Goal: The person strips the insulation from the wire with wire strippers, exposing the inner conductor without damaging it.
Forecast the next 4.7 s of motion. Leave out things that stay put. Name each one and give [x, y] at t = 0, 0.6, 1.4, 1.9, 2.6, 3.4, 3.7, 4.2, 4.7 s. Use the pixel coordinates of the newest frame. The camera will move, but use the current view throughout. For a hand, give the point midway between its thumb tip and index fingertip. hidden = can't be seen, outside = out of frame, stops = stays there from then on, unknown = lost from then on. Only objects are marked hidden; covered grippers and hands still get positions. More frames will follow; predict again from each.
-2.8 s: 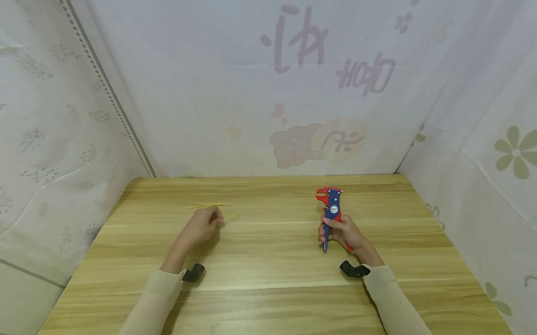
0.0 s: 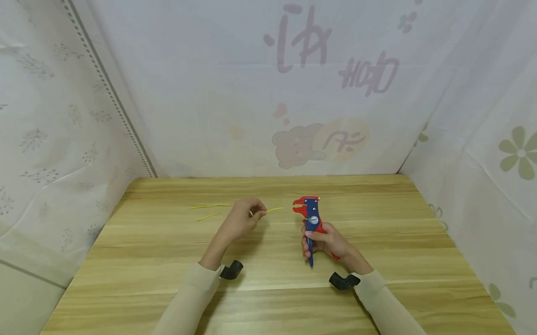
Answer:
short yellow wire: [268, 211] [276, 212] stops

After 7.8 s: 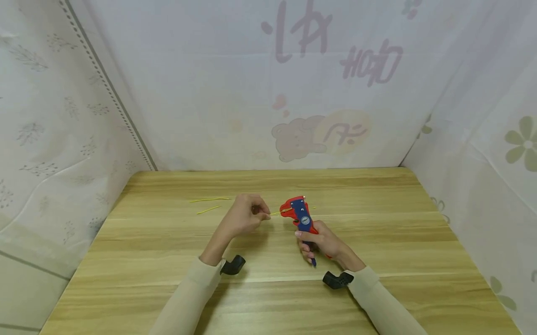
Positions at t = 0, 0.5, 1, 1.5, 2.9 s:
red and blue wire stripper: [305, 221] [304, 222] [306, 222] [309, 219] [326, 216]
short yellow wire: [274, 213] [273, 214] [272, 213] [265, 215] [224, 215]
left hand: [263, 219] [263, 219] [260, 218] [253, 217] [216, 219]
right hand: [294, 239] [294, 241] [295, 240] [296, 237] [310, 231]

